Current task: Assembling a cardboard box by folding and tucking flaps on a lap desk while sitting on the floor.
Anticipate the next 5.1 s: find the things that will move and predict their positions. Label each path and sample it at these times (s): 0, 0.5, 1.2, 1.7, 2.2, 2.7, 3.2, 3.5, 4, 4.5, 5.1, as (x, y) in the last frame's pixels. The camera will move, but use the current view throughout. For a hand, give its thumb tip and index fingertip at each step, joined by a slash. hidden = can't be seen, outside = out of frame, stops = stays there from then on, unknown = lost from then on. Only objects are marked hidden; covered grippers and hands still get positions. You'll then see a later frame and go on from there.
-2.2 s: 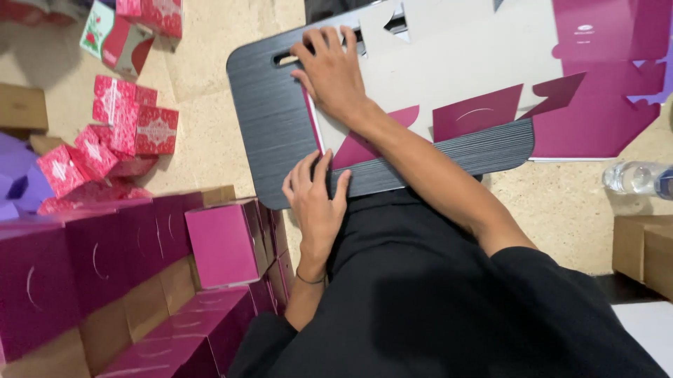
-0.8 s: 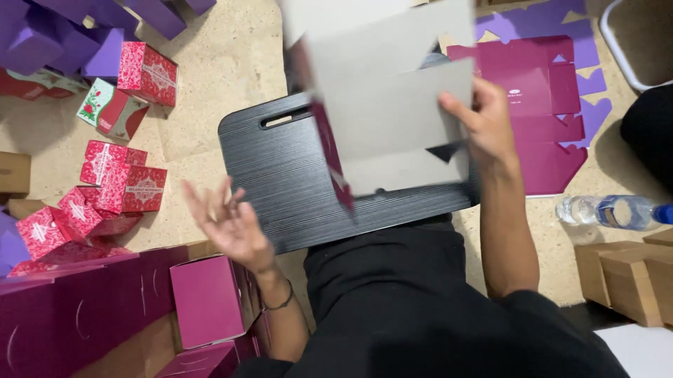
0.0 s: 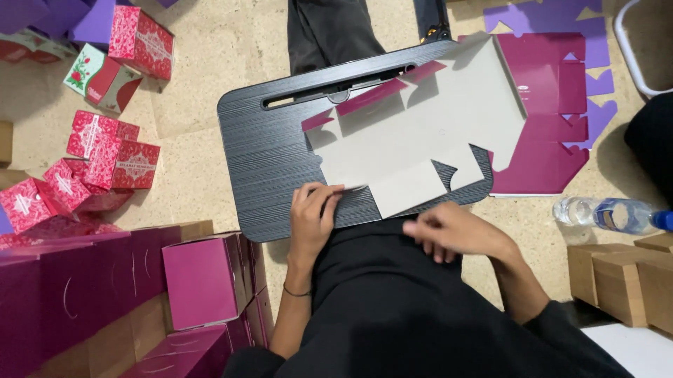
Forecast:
magenta cardboard box with white inside: (415, 131) (415, 132) (416, 134) (417, 134) (406, 144) (412, 150) (410, 148) (410, 147) (408, 147) (407, 146) (351, 157)
left hand: (338, 193)/(343, 194) (333, 187)/(318, 173) (338, 188)/(327, 177) (341, 189)/(336, 181) (316, 192)/(335, 187) (344, 206)/(343, 195) (353, 190)/(336, 191) (353, 188)/(339, 187) (351, 188)/(339, 182) (349, 187)/(339, 193) (296, 197)/(283, 182)
right hand: (407, 227)/(418, 246) (351, 188)/(351, 176) (345, 191)/(355, 184) (362, 187)/(365, 179) (391, 226)/(378, 185) (400, 202)/(391, 195) (385, 177)/(406, 146) (361, 186)/(400, 144) (394, 185)/(435, 136) (420, 166)/(430, 147) (400, 222)/(380, 196)

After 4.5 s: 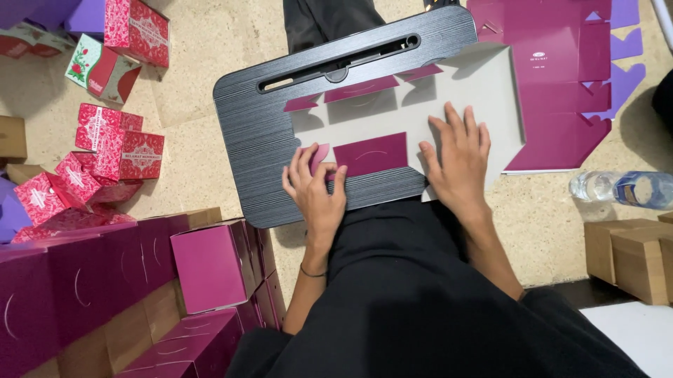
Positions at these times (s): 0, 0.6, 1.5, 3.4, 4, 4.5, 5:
magenta cardboard box with white inside: (406, 120) (347, 134) (346, 133) (312, 141) stops
left hand: (346, 167)/(337, 173) (293, 179)/(279, 164) (363, 167)/(348, 164) unknown
right hand: (420, 141)/(431, 120) (400, 200)/(379, 174) (366, 166)/(390, 131) (391, 161)/(404, 166) (392, 161)/(406, 168) (390, 162)/(403, 138) (382, 163)/(412, 126)

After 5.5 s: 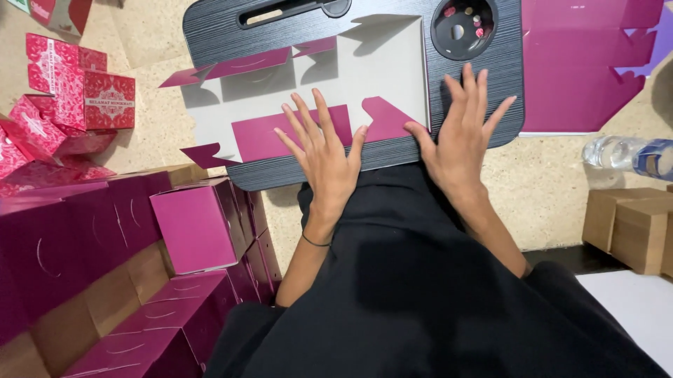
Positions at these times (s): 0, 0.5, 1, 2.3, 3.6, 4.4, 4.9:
magenta cardboard box with white inside: (310, 94) (326, 93) (407, 90) (294, 40) (330, 103) stops
left hand: (367, 124)/(315, 91) (348, 165)/(288, 125) (277, 133)/(256, 93) (370, 152)/(357, 121) (339, 139)/(343, 143) (345, 146)/(346, 148) (330, 149)/(324, 138)
right hand: (402, 117)/(448, 78) (447, 91)/(458, 99) (567, 65)/(563, 69) (382, 132)/(380, 128) (425, 121)/(433, 114) (411, 135)/(413, 127) (419, 132)/(426, 136)

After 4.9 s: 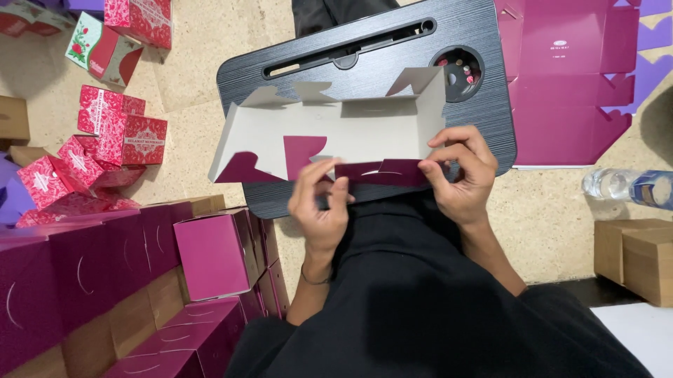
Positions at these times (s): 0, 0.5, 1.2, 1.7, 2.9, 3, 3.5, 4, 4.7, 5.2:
magenta cardboard box with white inside: (336, 133) (338, 137) (332, 149) (342, 145) (384, 110) (367, 115) (335, 120) (339, 114) (349, 126) (345, 127)
left hand: (340, 174)/(335, 164) (295, 172)/(282, 154) (341, 190)/(319, 182) (349, 186)/(335, 179) (344, 169)/(342, 146) (309, 154)/(309, 130) (378, 203)/(326, 150) (357, 173)/(353, 162) (351, 176)/(356, 170) (359, 180)/(364, 179)
right hand: (419, 157)/(426, 161) (416, 163)/(436, 168) (407, 179)/(410, 174) (400, 180)/(400, 184) (385, 213)/(380, 206) (391, 226)/(387, 221) (410, 148)/(407, 145) (405, 149)/(382, 150) (396, 160)/(395, 158) (384, 162)/(388, 165)

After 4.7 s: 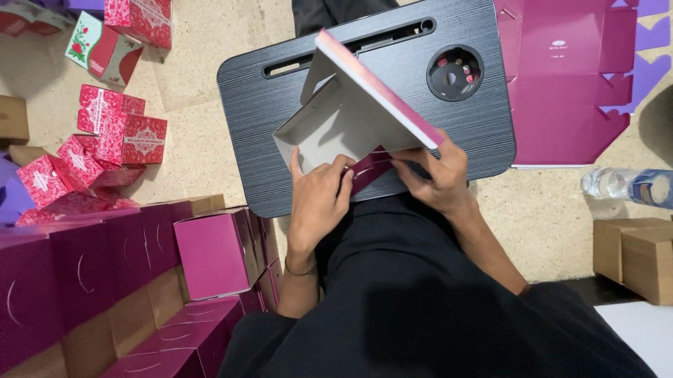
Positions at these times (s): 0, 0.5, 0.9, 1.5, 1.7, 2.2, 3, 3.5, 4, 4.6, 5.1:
magenta cardboard box with white inside: (347, 124) (343, 125) (344, 124) (368, 134) (368, 134) (373, 129) (381, 143) (383, 123) (392, 117) (386, 116) (395, 128)
left hand: (349, 174)/(354, 168) (357, 178)/(362, 177) (365, 183)/(366, 176) (361, 189)/(353, 175) (357, 188)/(360, 180) (380, 196)/(382, 176) (322, 122)/(287, 84) (324, 110)/(312, 85) (338, 96)/(332, 72) (322, 79)/(309, 27) (342, 131)/(340, 104)
right hand: (394, 159)/(393, 156) (381, 160)/(386, 163) (380, 167)/(388, 164) (393, 181)/(404, 184) (389, 186)/(398, 188) (384, 187)/(391, 186) (441, 160)/(442, 155) (427, 120)/(439, 108) (454, 111)/(476, 98) (453, 102)/(461, 93) (451, 115)/(453, 104)

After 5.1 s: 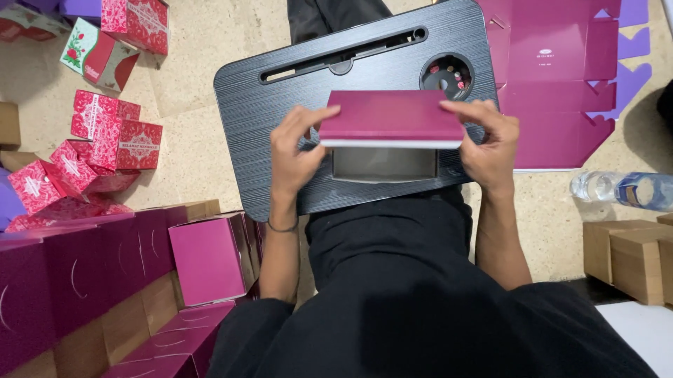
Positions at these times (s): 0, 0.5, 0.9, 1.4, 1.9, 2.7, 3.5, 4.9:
magenta cardboard box with white inside: (389, 131) (388, 134) (387, 135) (385, 135) (383, 134) (374, 168) (374, 191) (171, 281)
left hand: (337, 134)/(335, 108) (336, 186)/(340, 147) (342, 179)/(341, 160) (341, 181)/(341, 166) (341, 182)/(340, 170) (315, 187)/(307, 155) (327, 197)/(336, 192) (345, 141)/(361, 136)
right hand: (443, 118)/(444, 108) (442, 173)/(440, 124) (438, 174)/(437, 142) (435, 170)/(437, 156) (438, 169)/(435, 154) (423, 182)/(441, 135) (401, 187)/(406, 179) (186, 248)/(193, 229)

